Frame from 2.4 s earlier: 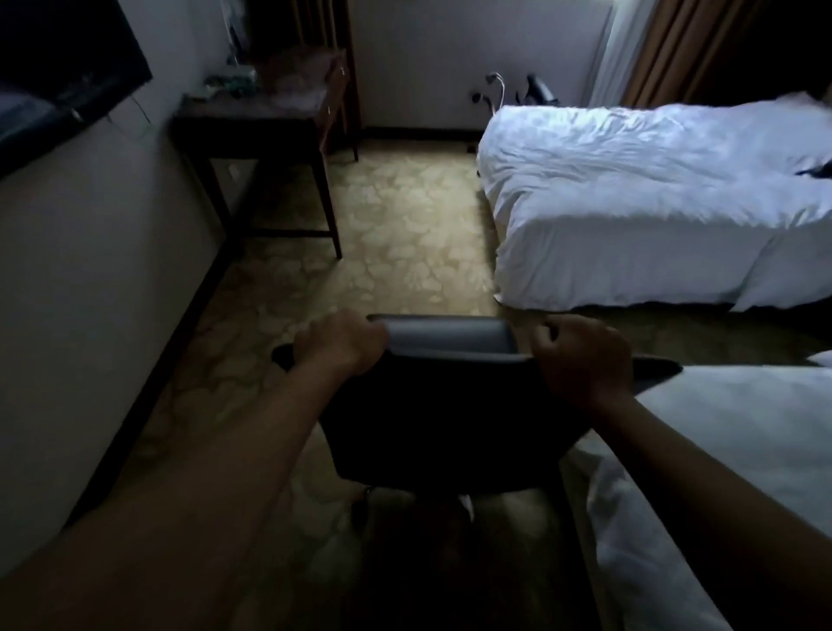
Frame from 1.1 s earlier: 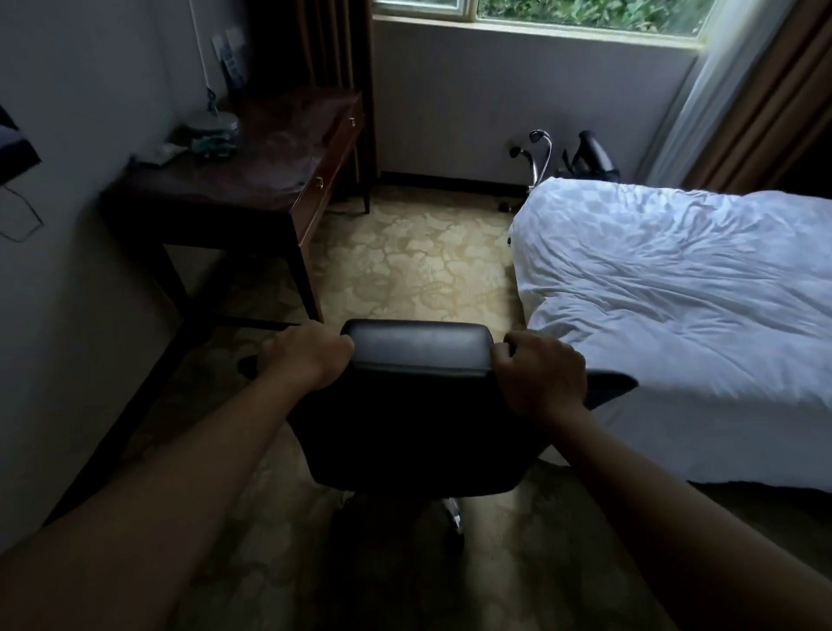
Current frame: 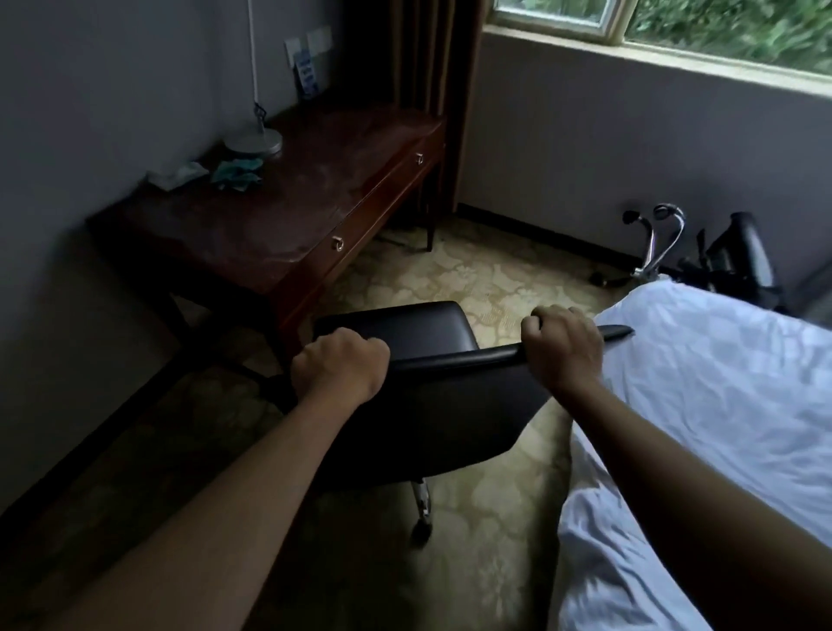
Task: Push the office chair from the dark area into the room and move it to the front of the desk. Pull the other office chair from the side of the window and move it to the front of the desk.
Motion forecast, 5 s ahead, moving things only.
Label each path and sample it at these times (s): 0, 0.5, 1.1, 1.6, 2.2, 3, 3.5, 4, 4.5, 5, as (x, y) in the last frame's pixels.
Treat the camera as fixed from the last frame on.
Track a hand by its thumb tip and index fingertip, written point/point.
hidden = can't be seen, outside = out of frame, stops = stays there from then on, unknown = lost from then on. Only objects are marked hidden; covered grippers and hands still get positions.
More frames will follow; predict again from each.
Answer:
black office chair: (416, 397) (453, 287) (507, 233) (528, 212) (523, 185) (464, 159) (405, 143) (411, 152) (431, 124) hidden
left hand: (363, 340)/(349, 360) (451, 274)/(449, 289) (578, 223)/(550, 215) (576, 230)/(550, 225) (543, 200)/(519, 212) (461, 150)/(436, 170) (390, 140)/(371, 159) (391, 144)/(368, 160) (435, 102)/(425, 97) (556, 47)/(558, 46)
right hand: (536, 319)/(538, 341) (547, 229)/(551, 247) (551, 181)/(550, 191) (553, 189)/(550, 206) (555, 185)/(541, 189) (463, 140)/(456, 148) (394, 120)/(392, 130) (394, 126)/(387, 138) (441, 93)/(432, 98) (575, 45)/(568, 47)

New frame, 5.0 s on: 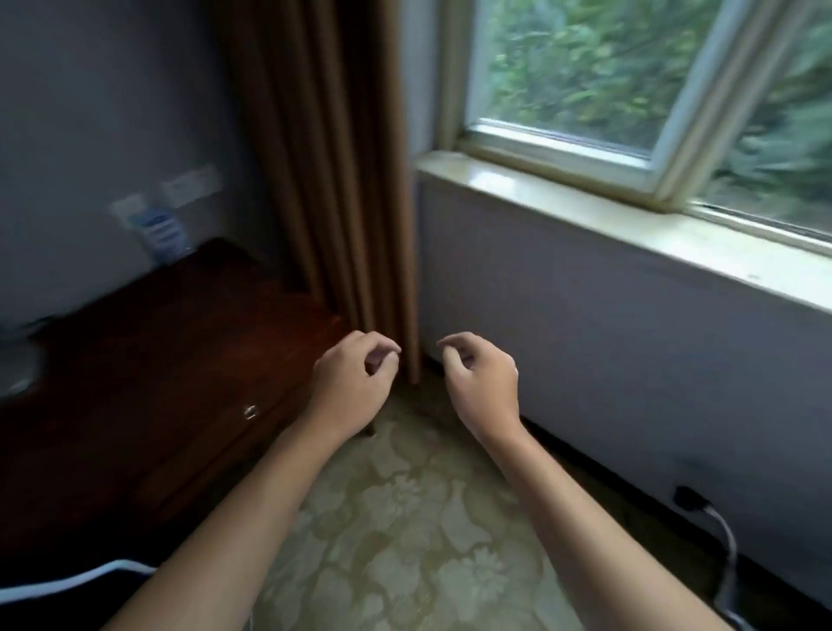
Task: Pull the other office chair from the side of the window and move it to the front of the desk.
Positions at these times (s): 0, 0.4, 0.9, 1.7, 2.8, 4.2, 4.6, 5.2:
black office chair with worn seat: (722, 553) (722, 553) (722, 553) outside outside outside outside outside
left hand: (392, 356)/(401, 353) (779, 405)/(797, 415) outside outside outside (570, 562)/(571, 551) (542, 549)/(546, 539) (523, 540)/(526, 530)
right hand: (451, 349)/(434, 347) outside/(814, 436) outside outside outside (606, 595)/(622, 598) (641, 588)/(652, 588) (693, 581)/(703, 612)

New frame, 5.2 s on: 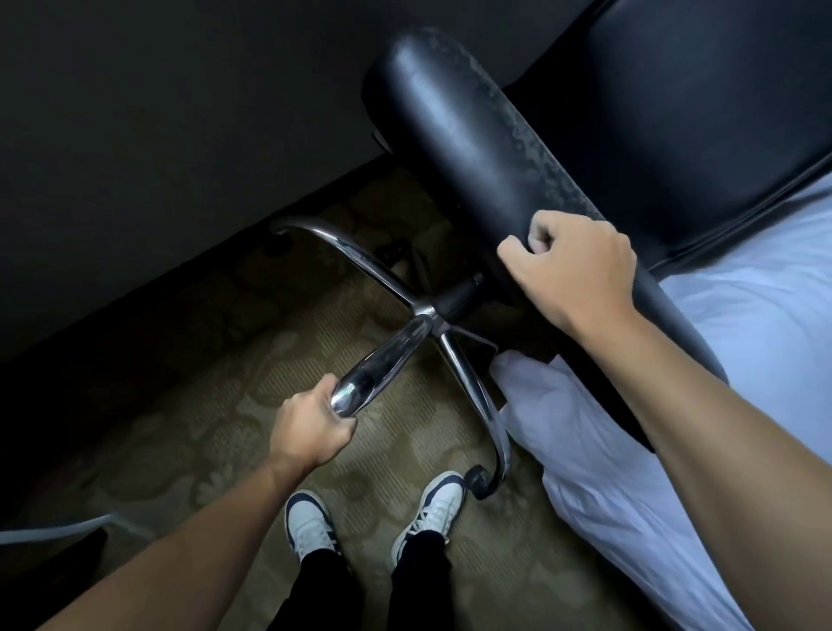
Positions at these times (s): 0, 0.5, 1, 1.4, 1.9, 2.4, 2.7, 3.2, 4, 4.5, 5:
black office chair with worn seat: (546, 221) (546, 239) (520, 257) (478, 287) (477, 325) (477, 325) (476, 289) (437, 308) outside outside (373, 552)
left hand: (348, 417)/(336, 406) (359, 376)/(336, 324) (400, 197)/(399, 162) (303, 247)/(312, 209) (208, 355)/(213, 307) unknown
right hand: (515, 238)/(556, 258) (466, 268)/(522, 278) (387, 283)/(408, 303) (289, 333)/(308, 353) (287, 374)/(329, 409) unknown

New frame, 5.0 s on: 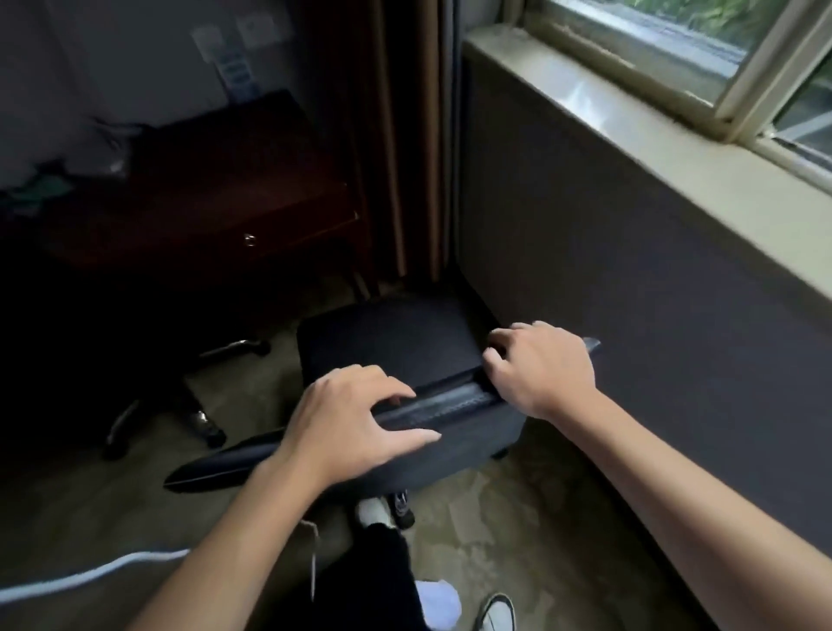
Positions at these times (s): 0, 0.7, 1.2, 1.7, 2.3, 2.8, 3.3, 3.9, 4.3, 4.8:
black office chair with worn seat: (397, 410) (437, 382) (441, 370) (421, 335) (407, 343) (426, 353) (383, 351) (307, 370) (298, 374) (310, 390)
left hand: (441, 436)/(415, 399) (554, 339)/(516, 340) (537, 329)/(486, 355) (469, 267)/(433, 294) (443, 294)/(405, 328) (522, 283)/(493, 329) (416, 280)/(377, 321) (286, 334)/(241, 366) (290, 335)/(242, 368) (290, 383)/(238, 417)
right hand: (491, 344)/(499, 359) (539, 260)/(525, 268) (537, 235)/(537, 250) (479, 186)/(500, 194) (464, 216)/(489, 221) (508, 206)/(526, 210) (423, 202)/(452, 208) (325, 240)/(346, 250) (324, 238)/(345, 248) (348, 295)/(368, 302)

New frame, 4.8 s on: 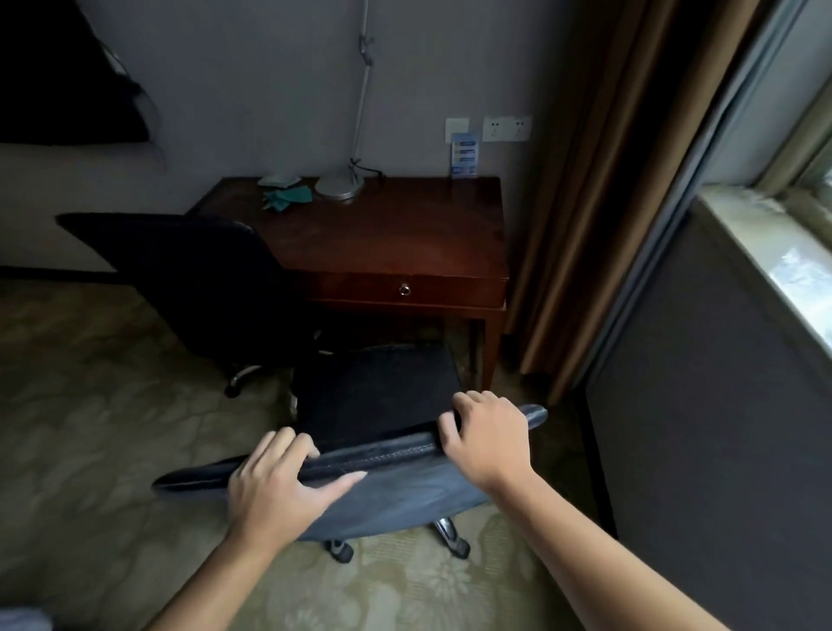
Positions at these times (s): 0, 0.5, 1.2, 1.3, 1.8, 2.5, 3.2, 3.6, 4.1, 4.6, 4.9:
black office chair with worn seat: (380, 453) (386, 443) (363, 385) (363, 375) (363, 307) (373, 290) (321, 343) (321, 326) (329, 298) (350, 271) (354, 266)
left hand: (358, 468)/(305, 471) (334, 446)/(299, 427) (331, 389)/(290, 378) (336, 375)/(294, 367) (352, 283)/(320, 279) (352, 296)/(323, 288) (292, 348)/(269, 331) (303, 323)/(281, 311) (322, 285)/(298, 276) (353, 252)/(323, 250) (361, 235)/(329, 236)
right hand: (449, 412)/(463, 430) (428, 407)/(442, 427) (423, 361)/(431, 383) (424, 346)/(432, 363) (425, 260)/(430, 281) (422, 269)/(427, 285) (370, 342)/(373, 360) (381, 308)/(383, 327) (392, 271)/(392, 289) (422, 229)/(425, 250) (429, 214)/(431, 234)

